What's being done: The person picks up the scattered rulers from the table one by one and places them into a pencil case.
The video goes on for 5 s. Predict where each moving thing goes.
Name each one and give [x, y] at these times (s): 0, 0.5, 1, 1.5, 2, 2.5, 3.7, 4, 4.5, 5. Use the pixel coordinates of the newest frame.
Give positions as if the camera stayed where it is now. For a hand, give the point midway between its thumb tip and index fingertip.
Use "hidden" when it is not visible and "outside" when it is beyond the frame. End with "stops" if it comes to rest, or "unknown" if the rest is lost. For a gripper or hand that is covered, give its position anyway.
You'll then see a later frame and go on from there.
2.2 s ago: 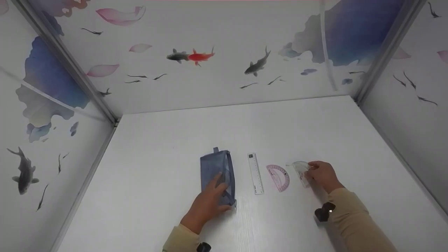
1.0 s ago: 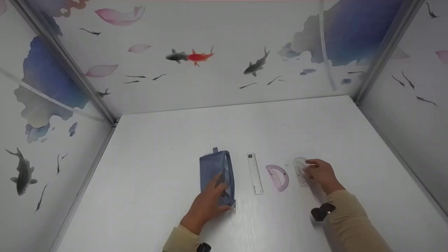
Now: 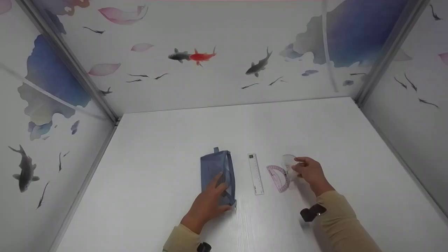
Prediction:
clear protractor: [290, 167] [282, 166] [275, 166] [265, 167] [259, 169] [252, 172] [240, 173] [238, 174] [235, 174] [232, 175]
right hand: [296, 163] [288, 162] [281, 162] [272, 162] [265, 165] [258, 166] [245, 169] [242, 170] [239, 172] [236, 175]

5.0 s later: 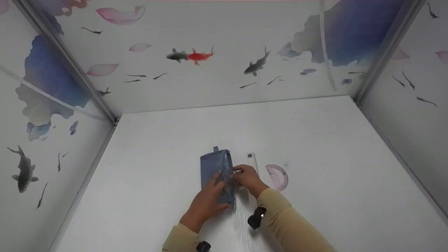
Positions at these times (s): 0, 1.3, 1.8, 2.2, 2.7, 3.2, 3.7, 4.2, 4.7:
right hand: [235, 174] [238, 173] [243, 172] [248, 170] [251, 168] [255, 168] [260, 171] [269, 172] [278, 173]

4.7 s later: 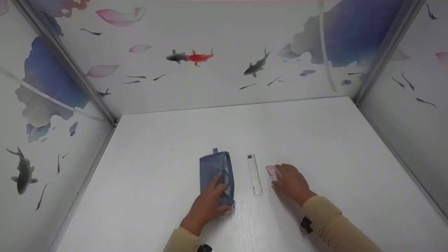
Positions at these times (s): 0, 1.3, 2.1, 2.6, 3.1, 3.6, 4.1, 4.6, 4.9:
right hand: [278, 174] [279, 177] [281, 175] [282, 174] [283, 175] [284, 176] [287, 174] stops

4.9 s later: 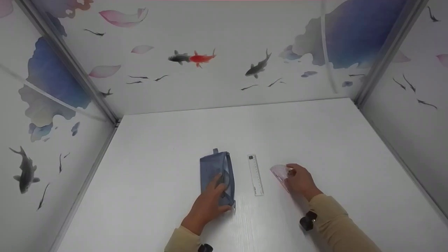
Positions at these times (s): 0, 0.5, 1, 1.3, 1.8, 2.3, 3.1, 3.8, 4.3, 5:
pink protractor: [281, 174] [281, 175] [281, 174] [282, 174] [280, 174] [275, 173] [264, 170] [254, 171] [247, 171] [240, 172]
right hand: [291, 173] [291, 174] [290, 173] [289, 173] [288, 171] [283, 170] [271, 166] [262, 167] [255, 168] [245, 170]

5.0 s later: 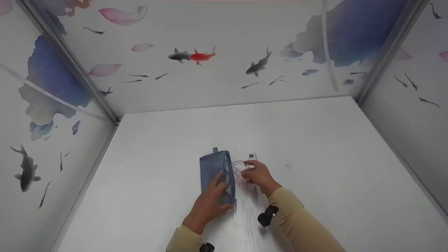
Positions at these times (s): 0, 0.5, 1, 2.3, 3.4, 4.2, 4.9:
right hand: [246, 168] [242, 171] [238, 172] [232, 174] [231, 175] [240, 171] [246, 171]

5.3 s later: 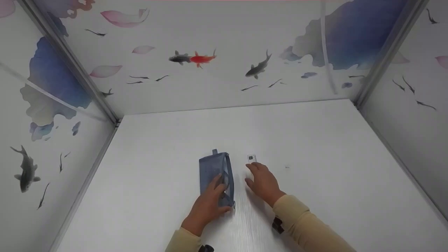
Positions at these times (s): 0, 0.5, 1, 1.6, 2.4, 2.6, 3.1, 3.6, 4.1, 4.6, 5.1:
clear straight ruler: [252, 160] [252, 160] [252, 160] [254, 170] [253, 172] [253, 173] [251, 173] [251, 174] [251, 174] stops
right hand: [250, 172] [255, 175] [258, 176] [258, 177] [258, 177] [258, 177] [259, 178] stops

